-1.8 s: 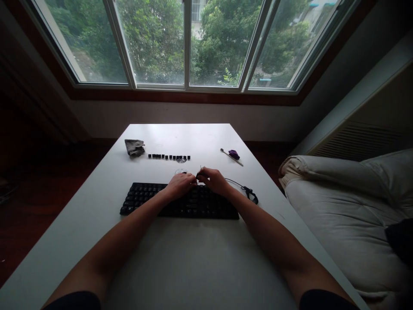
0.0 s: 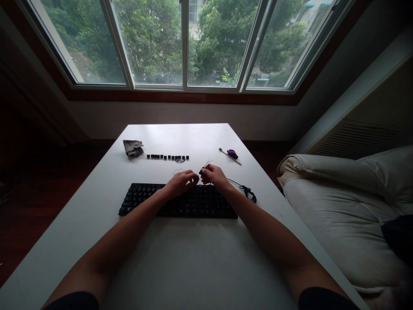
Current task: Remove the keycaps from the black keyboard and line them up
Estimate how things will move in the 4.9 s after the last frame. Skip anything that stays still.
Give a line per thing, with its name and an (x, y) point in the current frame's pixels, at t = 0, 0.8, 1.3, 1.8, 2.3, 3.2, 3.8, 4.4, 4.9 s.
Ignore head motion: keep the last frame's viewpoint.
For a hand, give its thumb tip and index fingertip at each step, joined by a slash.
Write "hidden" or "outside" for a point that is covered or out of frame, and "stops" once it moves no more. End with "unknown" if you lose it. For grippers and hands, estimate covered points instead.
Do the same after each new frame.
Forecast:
wire keycap puller: (202, 172) (207, 169) (213, 165) (212, 165) (212, 166) (208, 166) (203, 173) (201, 177) (204, 176)
black keycap: (195, 182) (195, 176) (196, 163) (192, 156) stops
left hand: (195, 183)/(199, 182) (196, 178)/(198, 174) (195, 164)/(196, 162) (192, 158)/(193, 156) (192, 159)/(193, 155) (194, 159)/(195, 154) (197, 177)/(198, 177) (195, 186)/(197, 187) (199, 188)/(200, 186)
right hand: (201, 170)/(203, 172) (206, 167)/(207, 169) (214, 162)/(214, 165) (212, 164)/(212, 166) (212, 163)/(212, 166) (208, 165)/(210, 167) (204, 174)/(203, 174) (204, 183)/(201, 183) (206, 182)/(204, 182)

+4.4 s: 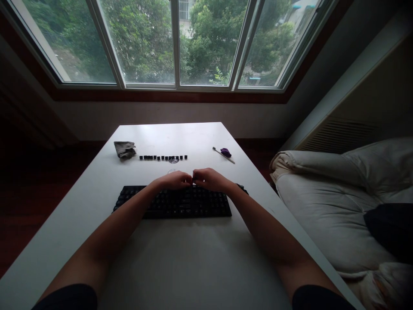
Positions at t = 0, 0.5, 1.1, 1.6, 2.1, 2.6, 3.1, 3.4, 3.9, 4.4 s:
wire keycap puller: (194, 177) (197, 176) (204, 168) (201, 167) (202, 166) (201, 170) (202, 170) (205, 167) stops
black keycap: hidden hidden (198, 179) (194, 177) (194, 175) (194, 180) (192, 177) (191, 164) (187, 155) (187, 157)
left hand: (189, 186)/(191, 187) (193, 188)/(194, 186) (196, 185)/(196, 184) (196, 180)/(196, 177) (194, 179)/(198, 174) (194, 183)/(197, 182) (193, 179)/(194, 177) (193, 165)/(193, 163) (190, 158)/(190, 157) (189, 159)/(190, 157)
right hand: (197, 183)/(195, 183) (199, 182)/(197, 182) (203, 172)/(203, 169) (199, 170)/(201, 169) (200, 167)/(202, 168) (198, 171)/(201, 172) (199, 171)/(201, 172) (202, 167)/(205, 168) stops

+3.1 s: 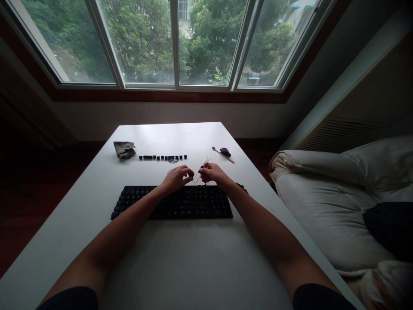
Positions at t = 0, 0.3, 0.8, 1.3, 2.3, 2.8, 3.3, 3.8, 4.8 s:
black keycap: (192, 177) (191, 163) (187, 155) stops
left hand: (192, 179)/(194, 176) (192, 164)/(192, 163) (189, 158)/(189, 157) (189, 159)/(189, 157) (190, 157)/(189, 156) (189, 158)/(187, 155) (185, 158)/(185, 156) (186, 158)/(186, 155) (193, 190)/(198, 187)
right hand: (199, 170)/(201, 171) (202, 166)/(205, 168) (202, 166)/(205, 167) (202, 166)/(205, 168) (202, 167)/(204, 168) (202, 167)/(204, 168) (202, 168)/(203, 169) (201, 167)/(204, 168) (202, 183)/(201, 182)

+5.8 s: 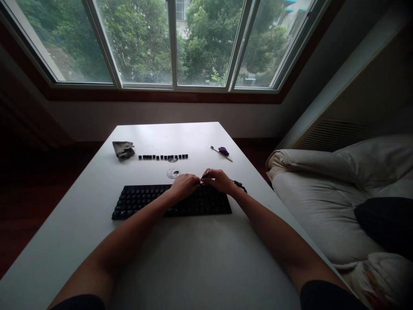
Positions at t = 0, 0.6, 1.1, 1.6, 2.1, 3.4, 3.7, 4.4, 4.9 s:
black keycap: hidden (200, 182) (198, 180) (199, 178) (194, 171) (191, 154) stops
left hand: (198, 186)/(198, 186) (200, 183)/(200, 182) (198, 183)/(202, 179) (199, 181)/(201, 177) (193, 173)/(194, 169) (192, 157)/(193, 154) (191, 158)/(192, 155) (191, 157)/(192, 154) (200, 180)/(201, 181)
right hand: (203, 181)/(203, 181) (206, 178)/(206, 177) (204, 178)/(205, 177) (205, 175)/(207, 174) (206, 175)/(207, 174) (211, 172)/(214, 174) (211, 172)/(214, 173) (210, 172)/(214, 173) (209, 173)/(210, 173)

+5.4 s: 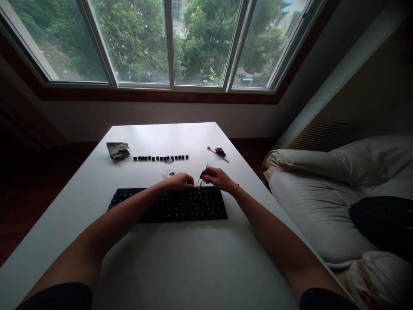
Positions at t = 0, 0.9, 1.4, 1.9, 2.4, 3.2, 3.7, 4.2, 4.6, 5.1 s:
wire keycap puller: (203, 174) (193, 173) (198, 174) (199, 174) (199, 173) (203, 168) (206, 166) (207, 166) stops
black keycap: hidden hidden hidden (194, 181) (194, 181) (194, 177) (196, 175) (197, 174) (192, 164) (196, 156)
left hand: (194, 188)/(193, 188) (190, 182)/(190, 183) (192, 184)/(193, 182) (194, 184)/(195, 183) (194, 184)/(195, 183) (194, 179)/(196, 178) (196, 177)/(200, 174) (198, 177)/(201, 176) (194, 165)/(196, 164) (196, 157)/(198, 157)
right hand: (203, 178)/(203, 177) (195, 178)/(194, 177) (198, 177)/(198, 177) (200, 180)/(198, 179) (198, 178)/(198, 178) (200, 171)/(201, 173) (203, 168)/(203, 170) stops

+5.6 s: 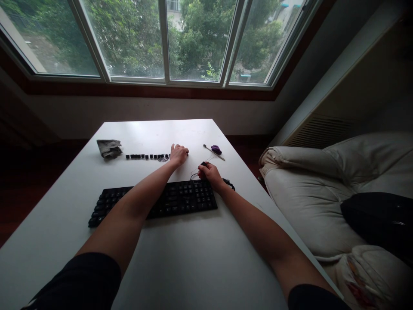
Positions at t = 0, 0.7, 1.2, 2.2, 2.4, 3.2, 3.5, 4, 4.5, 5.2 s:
wire keycap puller: (204, 164) (204, 164) (204, 165) (203, 163) (205, 162) (162, 163) (133, 166) (119, 171) (120, 170) (118, 177)
black keyboard: (157, 201) (157, 201) (157, 201) (155, 200) (159, 199) (168, 193) stops
left hand: (188, 153)/(190, 154) (186, 155)/(188, 150) (187, 155)/(187, 153) (113, 181)/(121, 182) (116, 177)/(126, 180) (119, 178)/(123, 178) (122, 185)/(125, 182) stops
right hand: (199, 165)/(200, 168) (199, 165)/(199, 168) (199, 165)/(199, 168) (199, 164)/(199, 167) (201, 163)/(201, 166) (159, 168)/(160, 167) (133, 171)/(132, 170) (122, 176)/(120, 174) (124, 175)/(122, 173) (120, 182)/(120, 179)

